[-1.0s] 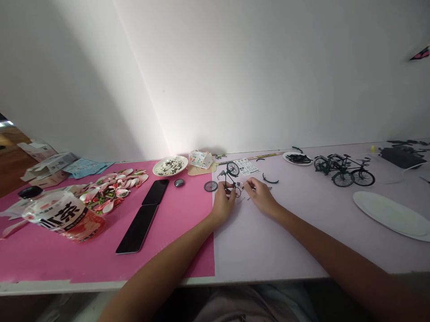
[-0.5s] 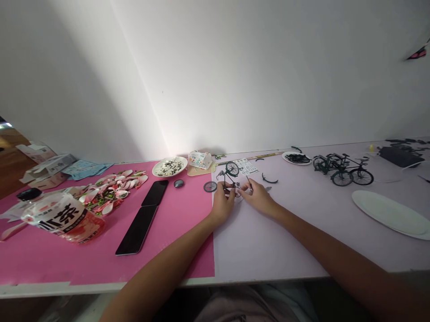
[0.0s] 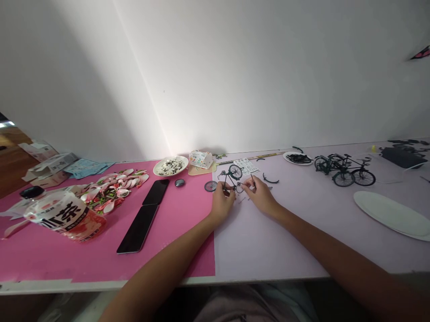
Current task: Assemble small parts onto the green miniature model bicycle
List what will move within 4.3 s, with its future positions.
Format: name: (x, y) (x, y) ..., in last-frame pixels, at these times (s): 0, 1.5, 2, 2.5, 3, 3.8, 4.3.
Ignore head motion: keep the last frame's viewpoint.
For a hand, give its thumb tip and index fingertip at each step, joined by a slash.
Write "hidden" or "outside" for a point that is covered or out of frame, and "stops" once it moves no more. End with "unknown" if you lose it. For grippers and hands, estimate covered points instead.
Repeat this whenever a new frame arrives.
right hand: (243, 185)/(253, 188) (244, 185)/(254, 189) (251, 179)/(249, 190) (240, 186)/(240, 190) (240, 187)/(240, 190) (243, 189)/(243, 188) (242, 185)/(247, 192)

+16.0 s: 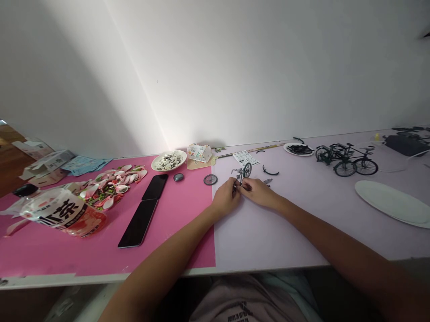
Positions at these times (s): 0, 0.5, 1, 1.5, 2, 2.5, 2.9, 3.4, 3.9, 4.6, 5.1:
partly assembled green miniature bicycle: (243, 175) (240, 175) (235, 172) (233, 171) (233, 173) (232, 172) (232, 171) (233, 171) (236, 173) stops
small dark screwdriver: (246, 186) (247, 185) (249, 182) (248, 181) (249, 181) (249, 181) (249, 180) (250, 180) (252, 180) (264, 168) (264, 162)
left hand: (237, 191)/(239, 187) (237, 190)/(236, 186) (236, 186)/(233, 182) (234, 186)/(232, 181) (234, 187)/(232, 182) (234, 186)/(232, 182) (234, 185)/(232, 181) (235, 186)/(233, 181) (236, 188)/(235, 183) stops
right hand: (239, 188)/(249, 191) (239, 186)/(248, 190) (239, 181)/(247, 188) (241, 180)/(246, 185) (240, 179)/(249, 186) (241, 181)/(245, 183) (241, 178)/(247, 184) (242, 177)/(248, 185) (245, 179)/(249, 182) (255, 167)/(258, 172) (258, 167)/(265, 169)

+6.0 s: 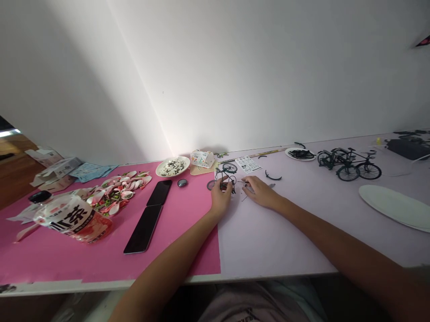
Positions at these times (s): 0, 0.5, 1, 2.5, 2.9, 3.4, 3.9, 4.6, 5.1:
partly assembled green miniature bicycle: (226, 175) (229, 176) (229, 177) (237, 179) (237, 178) (239, 177) (238, 176) (239, 179) (239, 179)
small dark screwdriver: (247, 182) (249, 180) (256, 174) (260, 174) (260, 174) (259, 176) (258, 177) stops
left hand: (232, 181)/(228, 177) (233, 182)/(230, 178) (233, 184)/(231, 179) (239, 188)/(239, 183) (239, 187)/(239, 183) (241, 188)/(241, 183) (239, 187)/(239, 180) (241, 182)/(244, 184) (240, 183)/(242, 184)
right hand: (243, 189)/(241, 183) (244, 187)/(244, 184) (249, 183)/(256, 182) (245, 185)/(260, 181) (245, 185)/(259, 182) stops

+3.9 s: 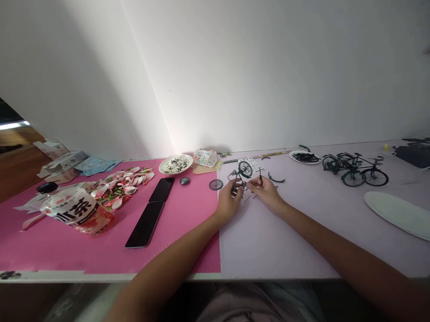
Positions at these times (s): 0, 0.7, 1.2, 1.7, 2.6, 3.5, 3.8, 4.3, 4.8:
partly assembled green miniature bicycle: (241, 176) (242, 180) (241, 180) (241, 180) (239, 179) (237, 179) (235, 178) (222, 169) (225, 172)
left hand: (242, 187)/(242, 180) (243, 183)/(246, 184) (242, 183)/(245, 185) (241, 182)/(244, 184) (243, 185)/(242, 188) (241, 187)/(241, 184) (240, 184)/(240, 181) (227, 174)/(227, 173) (230, 177)/(230, 176)
right hand: (247, 183)/(260, 185) (246, 185)/(259, 186) (246, 184)/(260, 186) (246, 184)/(259, 187) (245, 185)/(259, 188) (242, 189)/(254, 190) (247, 182)/(259, 185) (258, 184)/(268, 183) (264, 197)/(268, 191)

